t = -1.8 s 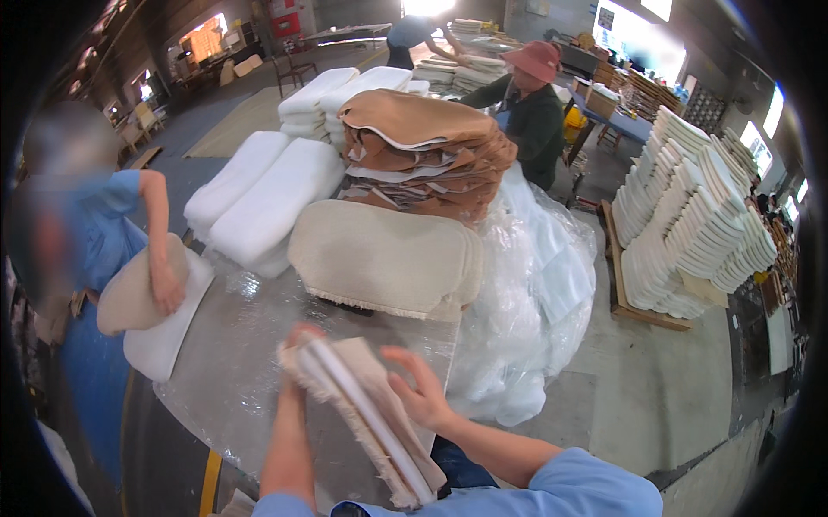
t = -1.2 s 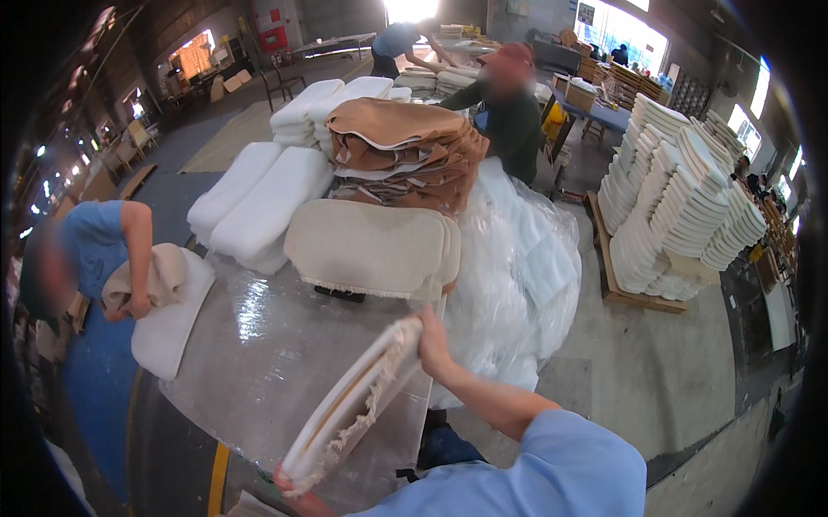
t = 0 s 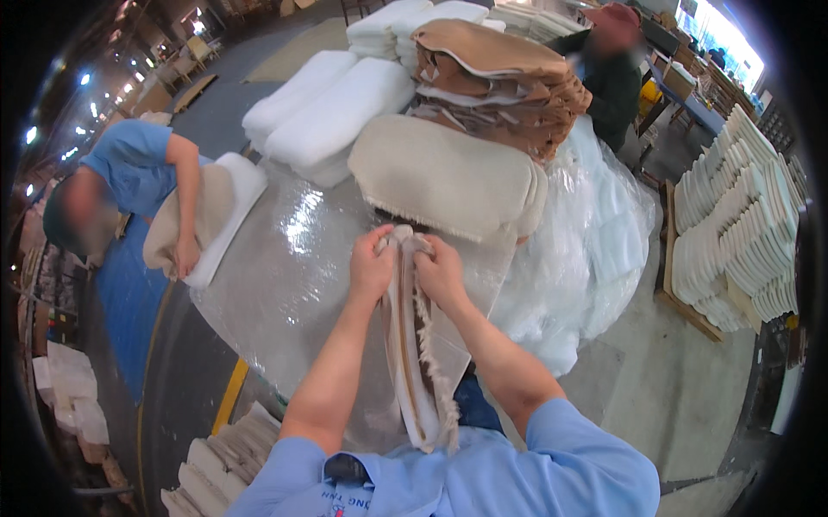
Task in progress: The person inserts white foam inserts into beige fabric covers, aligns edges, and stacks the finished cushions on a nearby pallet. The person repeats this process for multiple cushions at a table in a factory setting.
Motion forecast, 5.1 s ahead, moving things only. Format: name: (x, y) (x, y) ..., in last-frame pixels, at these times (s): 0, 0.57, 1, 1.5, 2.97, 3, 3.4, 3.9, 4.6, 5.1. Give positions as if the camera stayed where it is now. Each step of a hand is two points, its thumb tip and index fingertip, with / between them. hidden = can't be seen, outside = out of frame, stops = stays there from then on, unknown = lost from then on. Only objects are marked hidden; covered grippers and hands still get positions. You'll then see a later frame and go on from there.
beige fabric-covered cushion: (414, 339) (414, 336) (412, 329) (407, 333) (405, 329) (404, 328) (400, 318) (389, 309) (390, 316) (395, 331)
left hand: (389, 245)/(388, 228) (398, 245)/(400, 232) (394, 251)/(394, 245) (390, 252)/(388, 247) (390, 247)/(392, 241) (390, 247)/(391, 242) (386, 253)/(387, 252) (380, 253)/(378, 253) (377, 245)/(377, 247) (381, 250)/(389, 226)
right hand: (416, 255)/(416, 244) (425, 215)/(403, 225) (414, 217)/(393, 244) (394, 214)/(385, 244) (392, 260)/(399, 268) (392, 262)/(400, 268) (391, 277)/(402, 275) (391, 213)/(379, 234) (403, 209)/(395, 217) (389, 254)/(403, 256)

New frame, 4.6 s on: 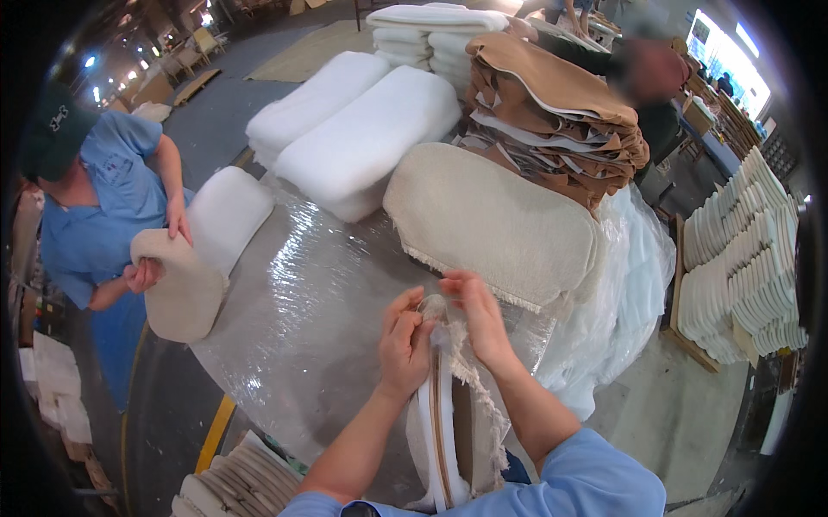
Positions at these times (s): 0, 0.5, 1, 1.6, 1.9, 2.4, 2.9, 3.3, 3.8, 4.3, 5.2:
beige fabric-covered cushion: (445, 407) (447, 423) (450, 418) (453, 411) (452, 412) (449, 410) (423, 395) (430, 404) (434, 413) (442, 418) (455, 408)
left hand: (429, 320)/(428, 321) (432, 324)/(444, 296) (437, 325)/(449, 289) (433, 322)/(450, 295) (438, 313)/(441, 304) (426, 320)/(426, 320) (413, 326)/(414, 323) (388, 297)/(401, 298) (446, 287)/(464, 283) (451, 287)/(464, 289) (447, 282)/(458, 276)
right hand: (467, 280)/(449, 283) (443, 332)/(454, 329) (454, 337)/(465, 336) (454, 330)/(465, 332) (447, 334)/(459, 333) (443, 353)/(447, 341) (425, 290)/(412, 306) (415, 298)/(406, 295) (455, 308)/(453, 290) (433, 313)/(437, 306) (513, 284)/(509, 288)

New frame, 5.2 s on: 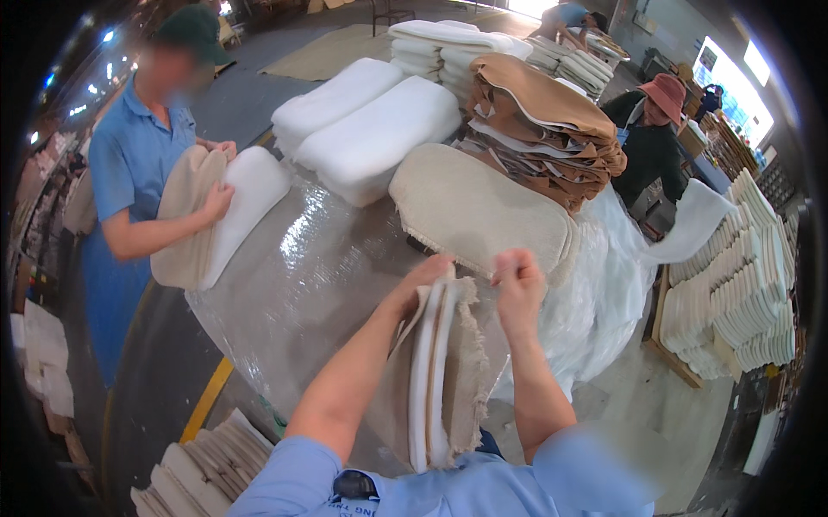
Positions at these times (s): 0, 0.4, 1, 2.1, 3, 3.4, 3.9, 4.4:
beige fabric-covered cushion: (437, 368) (441, 371) (444, 373) (416, 406) (422, 379) stops
left hand: (435, 257)/(444, 256) (418, 355)/(425, 351) (492, 346)/(492, 319) (390, 435)/(389, 425) (318, 402)/(326, 403) (297, 434)/(293, 427) (344, 432)/(348, 425) (308, 452)/(332, 443)
right hand: (488, 254)/(485, 259) (534, 299)/(531, 296) (553, 337)/(544, 349) (392, 444)/(372, 430) (402, 402)/(383, 381) (393, 407)/(374, 385) (442, 318)/(439, 298) (485, 266)/(469, 282)

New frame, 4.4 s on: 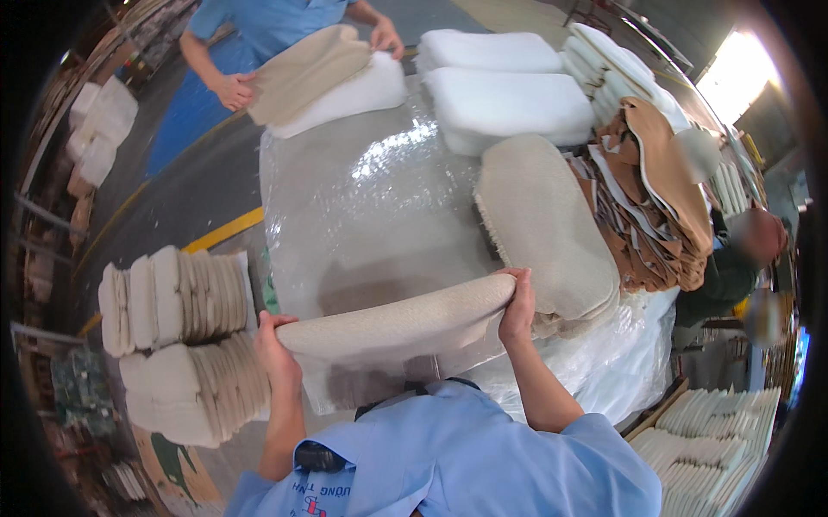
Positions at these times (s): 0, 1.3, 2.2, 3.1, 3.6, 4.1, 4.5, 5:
beige fabric-covered cushion: (399, 326) (411, 349) (405, 348) (396, 323) (399, 318) (386, 309) (396, 312) (397, 313)
left hand: (266, 314)/(290, 321) (391, 313)/(383, 307) (383, 297)/(378, 290) (393, 358)/(381, 325) (329, 341)/(316, 308) (318, 308)/(304, 304) (318, 308)/(304, 304) unknown
right hand: (519, 272)/(498, 276) (428, 301)/(425, 294) (407, 290)/(406, 279) (420, 351)/(418, 318) (476, 310)/(475, 281) (437, 270)/(447, 242) (399, 288)/(404, 252) (399, 326)/(401, 289)

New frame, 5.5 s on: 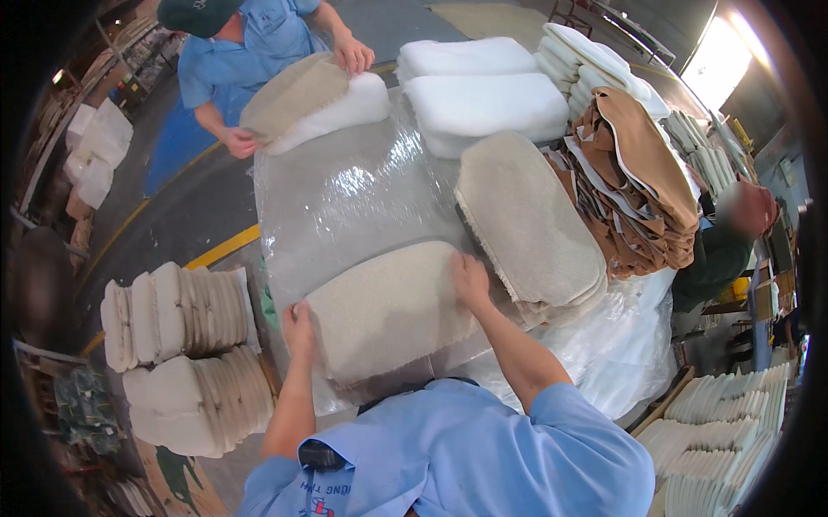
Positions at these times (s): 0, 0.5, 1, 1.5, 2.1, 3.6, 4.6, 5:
beige fabric-covered cushion: (388, 310) (368, 305) (378, 322) (392, 324) (380, 334) (366, 356) (212, 451) (187, 416)
left hand: (296, 301)/(293, 303) (259, 343)/(273, 357) (395, 352)/(380, 320) (328, 326)/(317, 306) (305, 361)/(289, 352) (285, 351)/(291, 342) (177, 488)/(178, 463) (156, 470)/(152, 442)
right hand: (449, 255)/(460, 254) (456, 278)/(451, 273) (393, 347)/(393, 308) (418, 297)/(424, 265) (441, 305)/(453, 273) (442, 279)/(436, 279) (240, 349)/(243, 348) (223, 300)/(219, 310)

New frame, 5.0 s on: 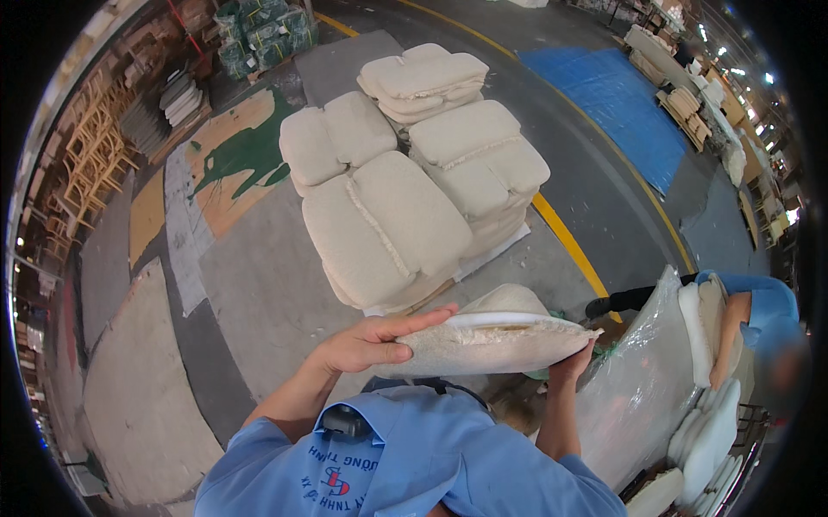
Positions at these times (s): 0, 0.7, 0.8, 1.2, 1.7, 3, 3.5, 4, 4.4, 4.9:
beige fabric-covered cushion: (485, 339) (395, 249) (386, 240) (362, 245) (387, 225) (416, 229) (416, 229) hidden hidden hidden
white foam insert: (709, 446) (709, 446) (709, 446) (709, 446) (709, 446) (709, 446) (709, 446) (709, 446) (709, 446) (695, 459)
left hand: (412, 354)/(448, 315) (284, 243)/(295, 238) (279, 237)/(291, 233) (272, 236)/(285, 236) (317, 246)/(319, 252) (406, 244)/(392, 217) (489, 271)/(486, 250) (641, 438)/(642, 433) (699, 430)/(694, 415) (710, 443)/(703, 436)
right hand: (597, 332)/(579, 317) (507, 251)/(478, 236) (485, 247)/(466, 231) (455, 242)/(448, 243) (468, 182)/(473, 185) outside (462, 489)/(453, 487) (605, 478)/(604, 474) stops

